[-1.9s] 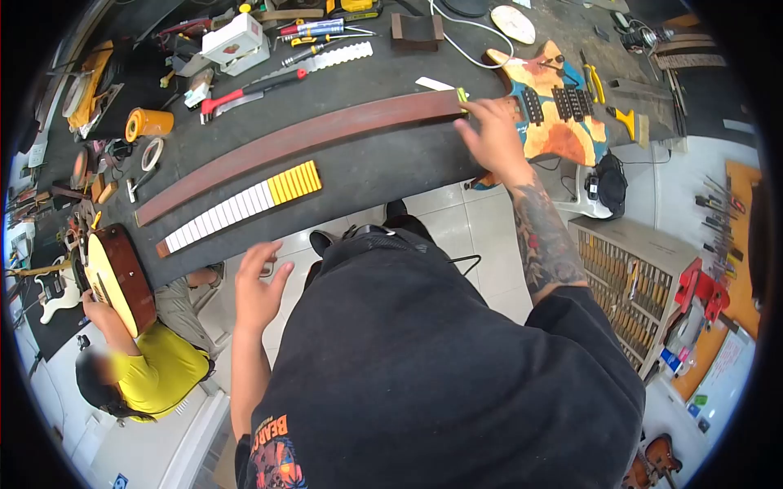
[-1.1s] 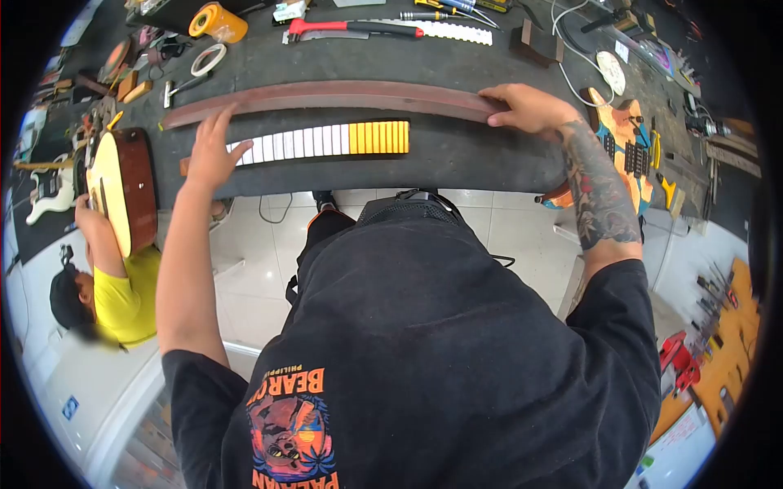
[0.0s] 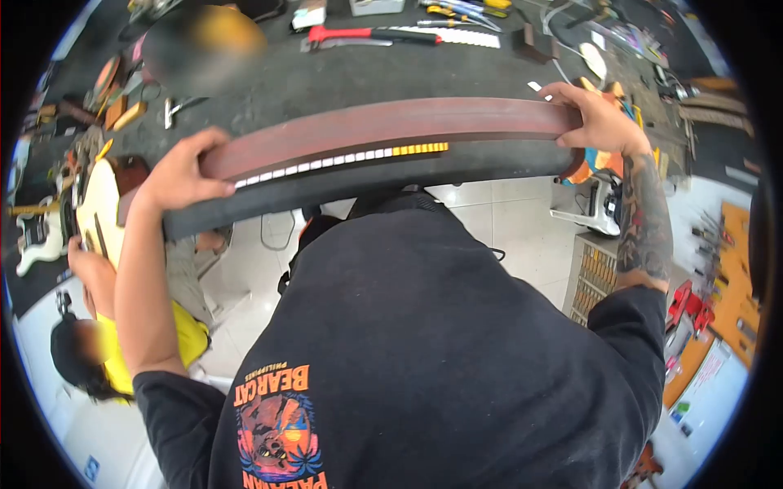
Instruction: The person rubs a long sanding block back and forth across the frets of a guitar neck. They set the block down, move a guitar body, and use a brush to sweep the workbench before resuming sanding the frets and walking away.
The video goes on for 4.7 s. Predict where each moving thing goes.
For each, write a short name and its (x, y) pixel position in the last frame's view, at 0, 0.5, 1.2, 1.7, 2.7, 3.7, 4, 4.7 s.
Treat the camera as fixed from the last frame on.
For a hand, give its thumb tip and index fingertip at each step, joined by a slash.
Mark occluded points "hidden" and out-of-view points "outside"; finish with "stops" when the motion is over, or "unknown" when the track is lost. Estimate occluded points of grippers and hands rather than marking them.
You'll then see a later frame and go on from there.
long reddish-brown sanding beam: (379, 123) (395, 152) (334, 128) (328, 169) (337, 155) (312, 162) (337, 157) (328, 156)
left hand: (224, 188)/(228, 146) (164, 191)/(198, 171) (221, 175)/(215, 146) (254, 196)/(245, 184) (260, 188)/(254, 171) (232, 197)/(228, 177) (234, 198)/(232, 177) (236, 193)/(233, 170)
right hand: (566, 144)/(542, 99) (644, 209)/(616, 152) (552, 141)/(543, 109) (509, 150)/(501, 133) (513, 144)/(506, 125) (430, 158)/(418, 135) stops

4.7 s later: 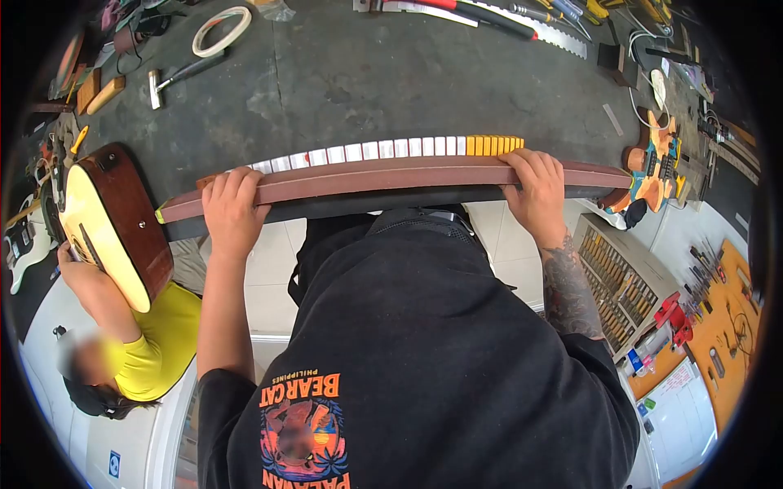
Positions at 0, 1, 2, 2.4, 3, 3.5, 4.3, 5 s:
long reddish-brown sanding beam: (398, 175) (398, 176) (409, 172) (462, 166) (459, 148) (452, 145) (448, 147) (440, 147)
blue and orange electric guitar body: (655, 163) (655, 163) (655, 163) (655, 163) (657, 167) (665, 164) (676, 157) (682, 159)
left hand: (262, 200)/(259, 175) (269, 200)/(267, 176) (234, 206)/(235, 179) (254, 200)/(256, 172) (278, 196)/(256, 173) (277, 198)/(252, 179) (261, 200)/(252, 180) (261, 197)/(244, 178)
right hand: (510, 181)/(506, 155) (520, 180)/(513, 154) (494, 181)/(485, 154) (532, 177)/(546, 147) (622, 190)/(622, 201) (637, 185)/(639, 195) (654, 176)/(654, 187) (665, 177)/(669, 189)

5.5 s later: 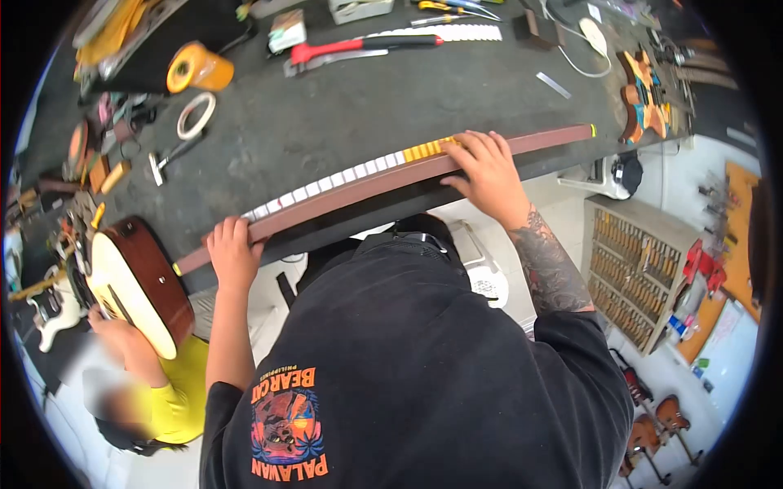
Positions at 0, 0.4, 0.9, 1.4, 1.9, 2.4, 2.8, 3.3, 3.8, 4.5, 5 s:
long reddish-brown sanding beam: (382, 182) (362, 192) (356, 200) (333, 208) (392, 179) (329, 174) (326, 131) (313, 133) (318, 132) (330, 127) (320, 134)
left hand: (259, 240)/(246, 222) (270, 236)/(259, 219) (255, 250)/(246, 227) (234, 259)/(225, 239) (293, 224)/(284, 201) (228, 234)/(222, 215) (236, 183)/(222, 167) stops
right hand: (450, 179)/(447, 144) (475, 167)/(463, 147) (462, 178)/(445, 159) (430, 189)/(410, 168) (504, 163)/(492, 141) (428, 151)/(416, 130) (424, 110)/(416, 90) (430, 105)/(419, 83) (426, 102)/(424, 77) (420, 109)/(415, 87) (419, 114)/(414, 93)

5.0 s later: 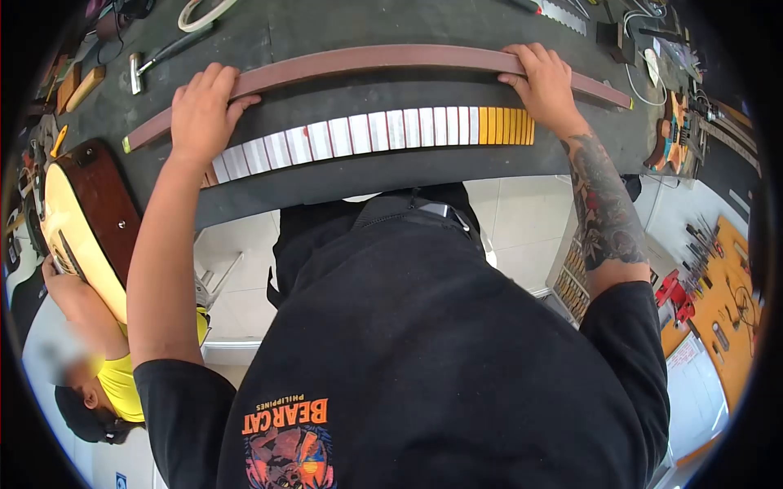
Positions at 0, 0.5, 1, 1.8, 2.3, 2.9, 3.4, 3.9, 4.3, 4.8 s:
long reddish-brown sanding beam: (385, 56) (386, 57) (382, 57) (380, 57) (377, 54) (414, 57) (424, 55) (376, 71) (387, 151) (404, 147)
left hand: (249, 98)/(235, 77) (251, 96)/(233, 77) (251, 96)/(234, 76) (249, 98)/(235, 75) (248, 96)/(233, 76) (249, 104)/(232, 83) (246, 97)/(230, 74) (231, 138)/(211, 121) (252, 183)/(245, 163) (248, 187)/(250, 157)
right hand: (503, 75)/(505, 51) (506, 73)/(505, 48) (504, 75)/(504, 50) (504, 75)/(504, 50) (503, 74)/(505, 49) (510, 68)/(512, 42) (510, 66)/(514, 41) (549, 90)/(554, 64) (527, 155)/(529, 130) (533, 153)/(524, 126)

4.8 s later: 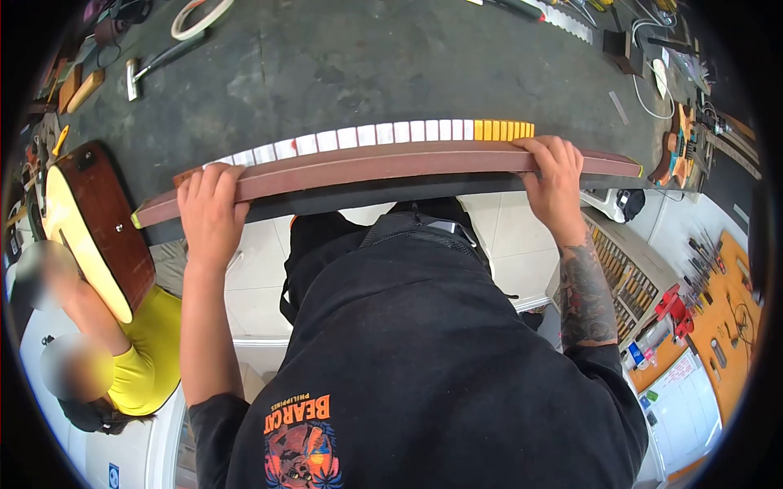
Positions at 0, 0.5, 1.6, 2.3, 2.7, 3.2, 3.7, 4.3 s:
long reddish-brown sanding beam: (391, 161) (423, 164) (384, 166) (413, 158) (372, 155) (400, 154) (496, 139) (582, 156)
left hand: (238, 198)/(239, 169) (268, 196)/(271, 163) (226, 205)/(227, 175) (270, 187)/(272, 156) (233, 190)/(231, 159) (255, 182)/(248, 155) (251, 188)/(249, 150) (369, 171)/(379, 136)
right hand: (529, 168)/(521, 140) (552, 171)/(544, 143) (520, 174)/(508, 144) (556, 167)/(547, 138) (531, 158)/(517, 126) (543, 155)/(534, 126) (481, 148)/(481, 130) (563, 166)/(574, 148)

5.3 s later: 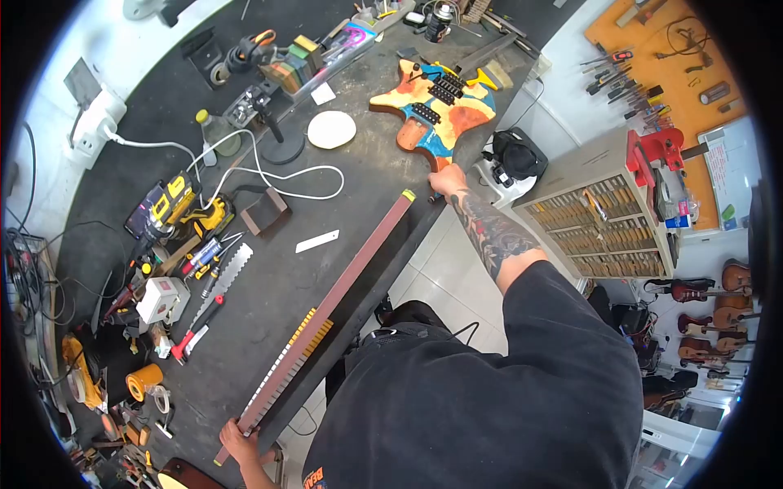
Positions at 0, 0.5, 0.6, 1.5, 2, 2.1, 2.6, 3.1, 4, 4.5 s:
long reddish-brown sanding beam: (321, 315) (317, 317) (318, 317) (348, 292) stops
blue and orange electric guitar body: (434, 108) (443, 105) (448, 108) (571, 99) (593, 81) (601, 82) (595, 59) (572, 53) (524, 25) (524, 29)
shorter gray sanding block: (487, 51) (487, 51) (487, 51) (487, 51) (487, 51) (487, 51) (493, 44) (466, 54) (465, 67) (461, 70)
left hand: (256, 432)/(234, 419) (258, 435)/(225, 413) (256, 435)/(222, 414) (294, 387)/(248, 376) (475, 118)/(463, 88) (485, 91)/(475, 65) (465, 61)/(456, 55) (426, 85)/(417, 74) (438, 114)/(426, 103) (433, 117)/(421, 106)
right hand: (430, 174)/(444, 176) (442, 171)/(444, 173) (446, 178)/(450, 176) (585, 181)/(583, 174) (625, 152)/(616, 148) (634, 152)/(624, 149) (632, 106)/(626, 105) (620, 33)/(610, 32) outside outside

